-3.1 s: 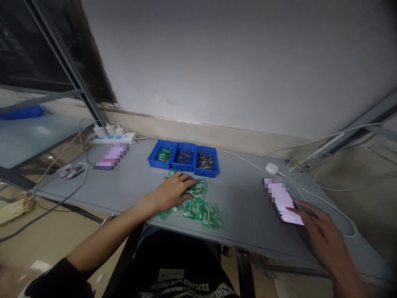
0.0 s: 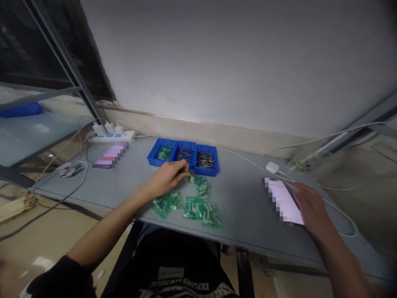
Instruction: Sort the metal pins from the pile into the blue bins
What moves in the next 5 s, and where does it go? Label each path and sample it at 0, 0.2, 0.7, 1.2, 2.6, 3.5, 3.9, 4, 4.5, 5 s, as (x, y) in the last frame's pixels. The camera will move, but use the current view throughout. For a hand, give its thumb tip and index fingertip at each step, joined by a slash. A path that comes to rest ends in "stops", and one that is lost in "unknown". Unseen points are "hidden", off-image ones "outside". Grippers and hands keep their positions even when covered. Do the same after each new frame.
small green plastic bag of metal pins: (184, 173) (184, 169) (185, 159) (184, 158) (186, 169) (186, 172) (190, 171) (191, 170) (190, 165) (187, 167)
left hand: (190, 174)/(187, 174) (184, 165)/(181, 163) (183, 166)/(185, 155) (181, 160)/(182, 155) (181, 166)/(192, 170) (191, 176)/(189, 174) (187, 168)/(188, 166) (186, 168)/(191, 169) (186, 170)/(191, 161) (187, 167)/(187, 165)
right hand: (294, 191)/(282, 183) (300, 193)/(285, 190) (294, 197)/(282, 191) (295, 198)/(282, 191) (294, 198)/(282, 191) (297, 196)/(284, 189) (314, 198)/(297, 195) (315, 198)/(298, 197) (311, 199)/(294, 202) (307, 200)/(292, 202)

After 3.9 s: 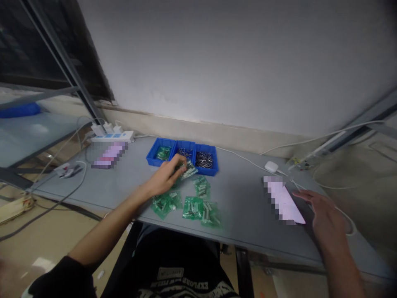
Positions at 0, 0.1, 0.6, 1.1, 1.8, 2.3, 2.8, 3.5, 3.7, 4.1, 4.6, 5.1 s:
small green plastic bag of metal pins: (189, 171) (190, 170) (189, 165) (186, 167) (185, 163) (184, 161) (186, 157) (188, 170) (189, 170) (191, 167) (191, 160) (189, 167)
left hand: (186, 168)/(187, 166) (185, 168)/(190, 169) (185, 170)/(190, 161) (187, 167)/(186, 164) (184, 166)/(180, 156) (184, 165)/(189, 161) (182, 166)/(188, 149) (186, 169)/(194, 168) (187, 171)/(195, 167) (186, 168)/(189, 169) (191, 175)/(189, 158) (187, 171)/(190, 170)
right hand: (313, 197)/(296, 194) (314, 197)/(297, 196) (310, 198)/(293, 201) (306, 199)/(291, 201) (307, 199)/(291, 202) (300, 199)/(288, 200) (301, 199)/(289, 197) (304, 201)/(289, 206) (296, 203)/(280, 202) (289, 205)/(275, 202) (290, 206)/(278, 205) (291, 206)/(278, 205)

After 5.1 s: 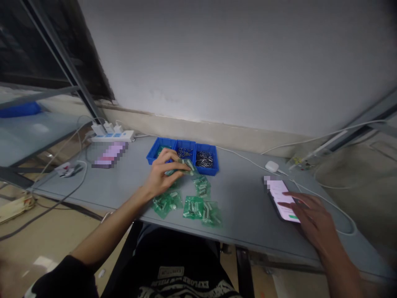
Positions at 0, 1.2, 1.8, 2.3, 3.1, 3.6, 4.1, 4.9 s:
small green plastic bag of metal pins: (189, 166) (192, 166) (192, 165) (190, 170) (193, 169) (194, 173) (188, 165) (189, 164)
left hand: (187, 171)/(190, 169) (182, 168)/(193, 171) (186, 169)/(194, 170) (188, 170)/(192, 169) (187, 170)/(193, 168) (189, 172)/(191, 169) (181, 164)/(185, 169) (180, 165)/(191, 161)
right hand: (291, 206)/(279, 204) (291, 206)/(279, 204) (290, 205)/(279, 204) (291, 205)/(279, 205) (290, 205)/(279, 205) (290, 205)/(279, 204) (301, 201)/(289, 202) (294, 204)/(281, 202)

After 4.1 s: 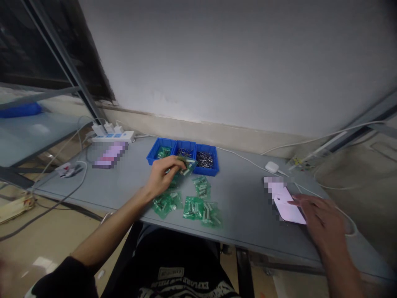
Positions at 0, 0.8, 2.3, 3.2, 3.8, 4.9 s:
small green plastic bag of metal pins: (188, 166) (189, 164) (195, 165) (193, 172) stops
left hand: (181, 164)/(185, 169) (180, 165)/(191, 161) (188, 170)/(193, 163) (190, 173)/(191, 173) (185, 167)/(190, 169) (187, 171)/(188, 167)
right hand: (301, 202)/(289, 203) (294, 205)/(281, 202) (295, 200)/(284, 193) (298, 200)/(285, 196) (297, 201)/(285, 196) (294, 199)/(284, 192)

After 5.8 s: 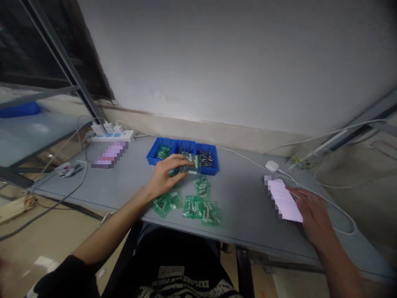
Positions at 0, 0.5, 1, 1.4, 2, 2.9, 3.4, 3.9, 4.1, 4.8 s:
small green plastic bag of metal pins: (193, 164) (193, 174) (191, 172) (193, 166) (192, 169) (192, 164) (192, 160) (191, 174) stops
left hand: (190, 172)/(194, 165) (192, 175)/(193, 173) (186, 169)/(187, 167) (188, 169)/(192, 162) (184, 167)/(191, 164) (184, 166)/(186, 160) (190, 172)/(194, 161) (191, 173)/(195, 170) (190, 171)/(192, 170) (186, 167)/(188, 167)
right hand: (296, 200)/(285, 190) (293, 200)/(280, 197) (302, 198)/(289, 197) (300, 199)/(288, 197) (300, 199)/(288, 198) (300, 199)/(289, 197) (300, 199)/(288, 197) (291, 203)/(278, 198) stops

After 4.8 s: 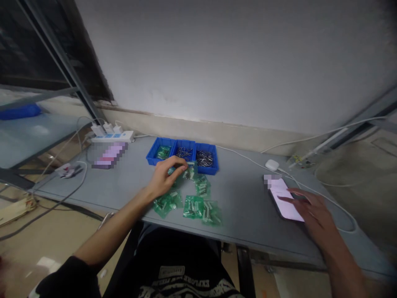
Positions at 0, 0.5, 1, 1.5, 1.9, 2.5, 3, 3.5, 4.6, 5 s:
small green plastic bag of metal pins: (190, 171) (190, 166) (192, 162) (190, 162) (189, 167) stops
left hand: (186, 167)/(187, 167) (186, 167)/(192, 160) (184, 166)/(193, 163) (181, 165)/(191, 160) (183, 167)/(192, 164) stops
right hand: (294, 203)/(281, 199) (296, 201)/(283, 202) (293, 202)/(282, 203) (302, 202)/(288, 209) (295, 207)/(286, 214) (310, 206)/(300, 215) (296, 214)/(298, 196) (302, 207)/(298, 205) (294, 201)/(296, 198) (266, 192)/(286, 194)

